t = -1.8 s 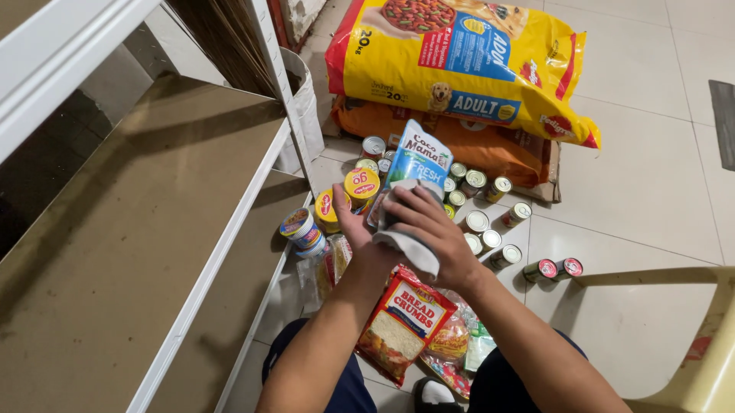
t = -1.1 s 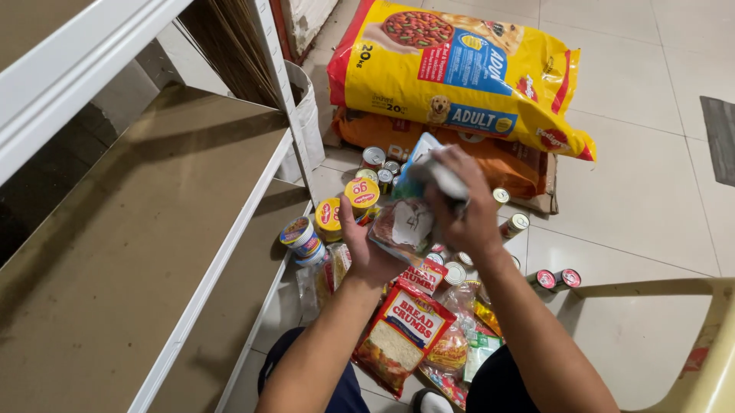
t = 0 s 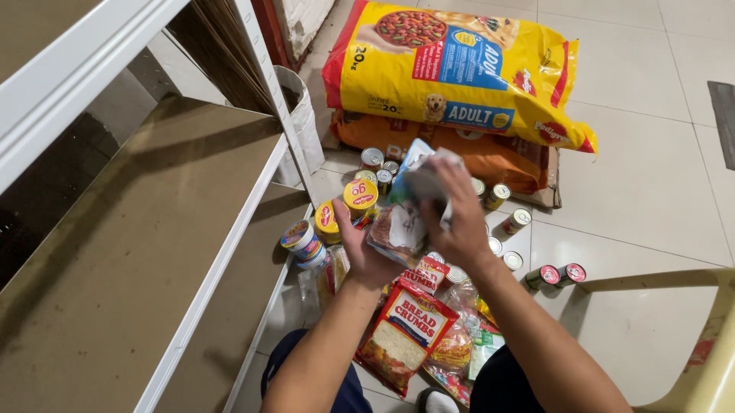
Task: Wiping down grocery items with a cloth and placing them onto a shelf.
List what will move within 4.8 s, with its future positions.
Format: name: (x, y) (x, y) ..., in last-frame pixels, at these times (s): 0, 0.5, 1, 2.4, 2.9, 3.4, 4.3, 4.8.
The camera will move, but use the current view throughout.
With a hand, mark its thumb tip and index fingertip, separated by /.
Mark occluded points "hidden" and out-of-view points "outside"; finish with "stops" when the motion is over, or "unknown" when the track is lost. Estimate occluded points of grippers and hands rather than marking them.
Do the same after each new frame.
gray and white cloth: (432, 181) (433, 188) (436, 175) (388, 241) (425, 199) (408, 224) (409, 216) (408, 210)
left hand: (333, 201)/(414, 193) (326, 197)/(412, 189) (328, 198)/(412, 188) (327, 201)/(384, 197) (327, 199)/(398, 184) (336, 201)/(395, 203) (325, 198)/(397, 185) (332, 198)/(401, 187)
right hand: (426, 198)/(434, 160) (433, 196)/(430, 161) (414, 215)/(408, 173) (389, 275)/(359, 229) (412, 222)/(388, 195) (393, 254)/(380, 222) (395, 259)/(377, 220) (394, 241)/(374, 212)

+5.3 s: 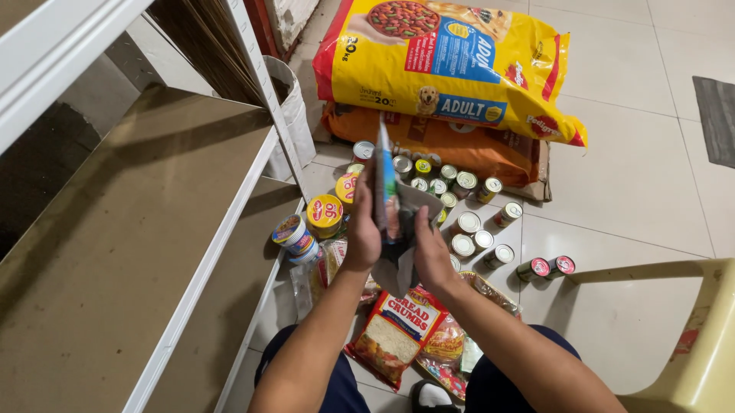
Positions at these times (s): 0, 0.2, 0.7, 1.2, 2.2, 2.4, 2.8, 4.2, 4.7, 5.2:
blue and white Coco Mama pouch: (387, 189) (424, 187) (377, 179) (405, 190) (409, 206) (404, 204) (399, 203) (405, 210) (398, 204) (381, 190)
gray and white cloth: (411, 229) (422, 250) (431, 214) (419, 197) (410, 202) (418, 189) (418, 190) (438, 180) (420, 188) (401, 211)
left hand: (357, 187)/(374, 156) (414, 202)/(413, 164) (394, 190)/(376, 179) (366, 188)/(395, 168) (325, 195)/(397, 191) (325, 197)/(399, 188) (320, 194)/(398, 188) (323, 198)/(404, 187) (314, 196)/(390, 174) (301, 193)/(374, 169)
right hand: (426, 209)/(401, 217) (450, 191)/(414, 196) (465, 182)/(436, 196) (426, 224)/(405, 192) (392, 245)/(374, 214) (402, 211)/(391, 186) (398, 224)/(384, 198) (415, 200)/(409, 163) (407, 210)/(399, 177) (404, 223)/(383, 194)

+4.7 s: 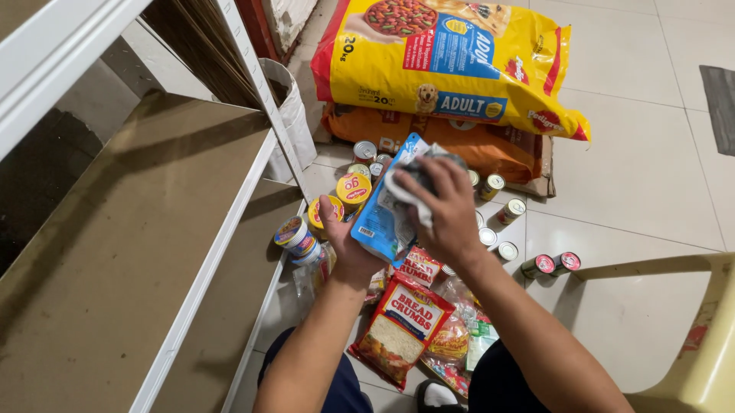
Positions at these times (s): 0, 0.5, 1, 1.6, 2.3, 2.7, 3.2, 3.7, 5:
blue and white Coco Mama pouch: (400, 201) (382, 186) (372, 180) (368, 176) (395, 195) (407, 191) (410, 198) (413, 209) (386, 222)
gray and white cloth: (420, 184) (402, 207) (396, 218) (397, 231) (419, 201) (394, 227) (412, 201) (438, 193) (452, 194)
left hand: (316, 194)/(391, 170) (303, 192)/(375, 166) (296, 196)/(364, 164) (293, 200)/(356, 169) (314, 198)/(386, 174) (332, 199)/(393, 191) (332, 200)/(400, 186) (361, 202)/(410, 171) (382, 225)/(380, 205)
right hand: (408, 206)/(399, 173) (406, 219)/(383, 191) (393, 237)/(382, 206) (387, 239)/(382, 205) (404, 214)/(394, 180) (395, 243)/(379, 205) (392, 224)/(385, 190) (438, 188)/(418, 193) (486, 165)/(452, 162)

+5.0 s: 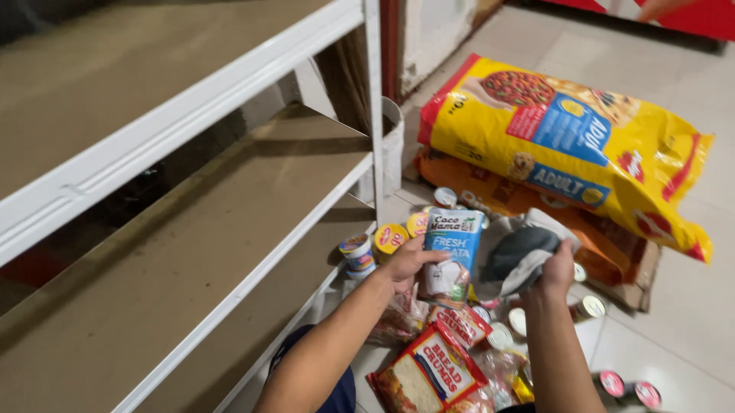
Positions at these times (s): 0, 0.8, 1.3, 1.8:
blue and white Coco Mama pouch: (451, 255) outside outside outside
gray and white cloth: (524, 252) (482, 247) (466, 245) (465, 242)
left hand: (447, 255)/(451, 238) outside (317, 16)/outside (335, 8)/outside
right hand: (567, 235)/(532, 223) (507, 219)/(488, 243) (473, 225)/(471, 233) (471, 233)/(469, 241)

